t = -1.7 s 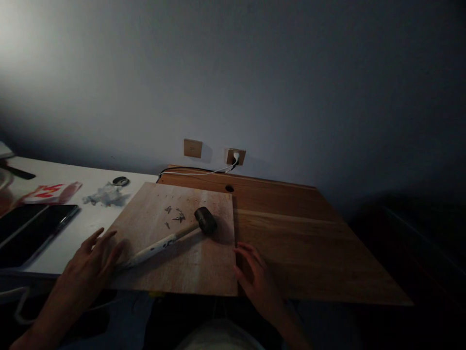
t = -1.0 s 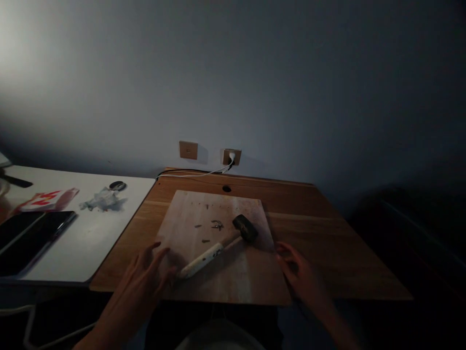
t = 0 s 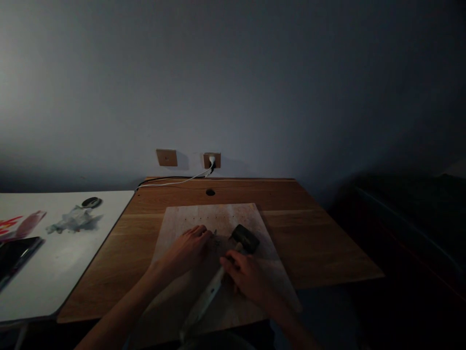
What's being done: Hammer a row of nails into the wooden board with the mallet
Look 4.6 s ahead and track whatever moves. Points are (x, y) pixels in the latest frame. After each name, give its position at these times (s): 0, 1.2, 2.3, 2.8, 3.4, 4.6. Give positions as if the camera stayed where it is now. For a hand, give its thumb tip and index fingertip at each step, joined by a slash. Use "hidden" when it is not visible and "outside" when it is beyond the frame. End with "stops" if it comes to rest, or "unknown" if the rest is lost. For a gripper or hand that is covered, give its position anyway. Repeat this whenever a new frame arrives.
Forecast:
black-headed mallet with pale handle: (224, 270) (270, 262) (268, 248) (265, 244) stops
left hand: (201, 248)/(212, 241) (239, 213)/(243, 211) (240, 217)/(243, 212) stops
right hand: (220, 260)/(219, 266) (266, 244)/(259, 247) (257, 234)/(258, 235) (256, 232)/(256, 233) (255, 237)/(254, 237) (254, 238)/(251, 233)

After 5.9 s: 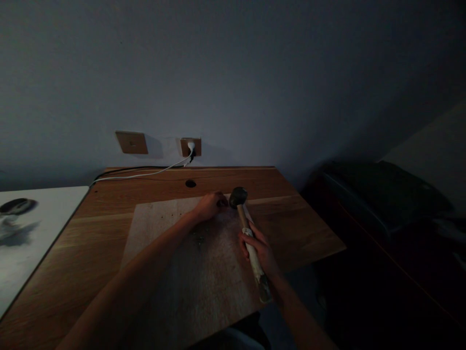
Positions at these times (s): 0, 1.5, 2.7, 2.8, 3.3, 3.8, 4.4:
left hand: (226, 209)/(227, 206) (227, 208)/(227, 206) (225, 209)/(227, 207) (225, 209)/(227, 207) (225, 208)/(227, 207) (225, 208)/(227, 207) (205, 230)/(209, 223)

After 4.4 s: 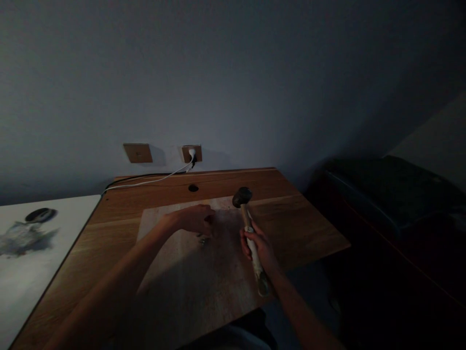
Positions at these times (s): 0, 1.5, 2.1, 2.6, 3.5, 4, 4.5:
black-headed mallet with pale handle: (250, 236) (247, 237) (243, 239) (240, 240) (235, 240) stops
left hand: (208, 232)/(211, 225) (214, 210)/(223, 209) (218, 212)/(219, 209) (219, 211)/(218, 209) (220, 217)/(221, 202) (219, 217)/(222, 202) (193, 233)/(200, 231)
right hand: (243, 231)/(241, 233) (240, 233)/(238, 233) (235, 234)/(230, 231) (232, 237)/(228, 230) (227, 236)/(223, 226) stops

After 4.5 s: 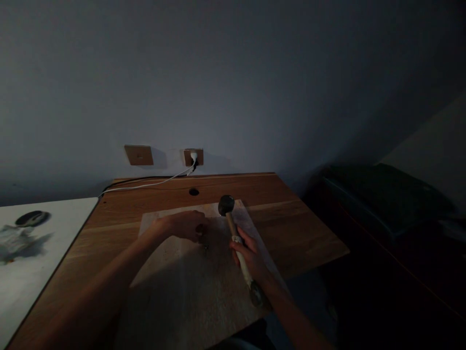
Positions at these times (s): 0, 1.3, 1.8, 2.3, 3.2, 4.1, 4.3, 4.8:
left hand: (195, 239)/(202, 236) (206, 217)/(214, 215) (206, 214)/(211, 211) (206, 217)/(213, 215) (213, 216)/(213, 214) (214, 223)/(214, 207) (213, 223)/(214, 208) (208, 228)/(206, 220)

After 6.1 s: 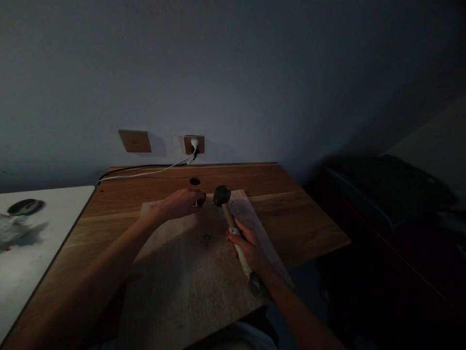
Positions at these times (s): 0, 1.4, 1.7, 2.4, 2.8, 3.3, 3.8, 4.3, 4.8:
black-headed mallet with pale handle: (235, 235) (228, 235) (228, 236) (230, 234) (229, 235) (225, 238) (228, 235) stops
left hand: (197, 207)/(200, 208) (197, 207)/(204, 208) (201, 210)/(203, 206) (204, 213)/(201, 211) (199, 204)/(202, 208) (195, 217)/(191, 215) (206, 234)/(210, 237) (191, 212)/(194, 214) (188, 205)/(191, 207)
right hand: (227, 232)/(224, 227) (220, 234)/(215, 221) (220, 236)/(215, 221) (221, 232)/(221, 230) (221, 233)/(219, 230) (217, 238)/(212, 232) (221, 235)/(217, 219) (221, 235)/(216, 218) (221, 234)/(216, 226)

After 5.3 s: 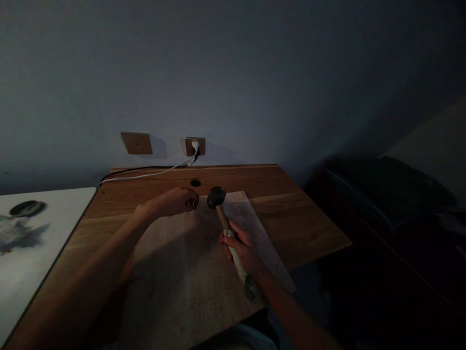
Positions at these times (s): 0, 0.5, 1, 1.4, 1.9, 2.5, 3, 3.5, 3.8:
black-headed mallet with pale handle: (229, 237) (229, 237) (229, 237) (229, 236) (229, 236) (228, 238) (220, 241) stops
right hand: (223, 236)/(219, 230) (222, 236)/(219, 232) (222, 236)/(217, 227) (222, 236)/(216, 226) (222, 236)/(216, 224) (221, 236)/(216, 222) (212, 241)/(206, 227) (210, 243)/(203, 230) (210, 244)/(203, 230)

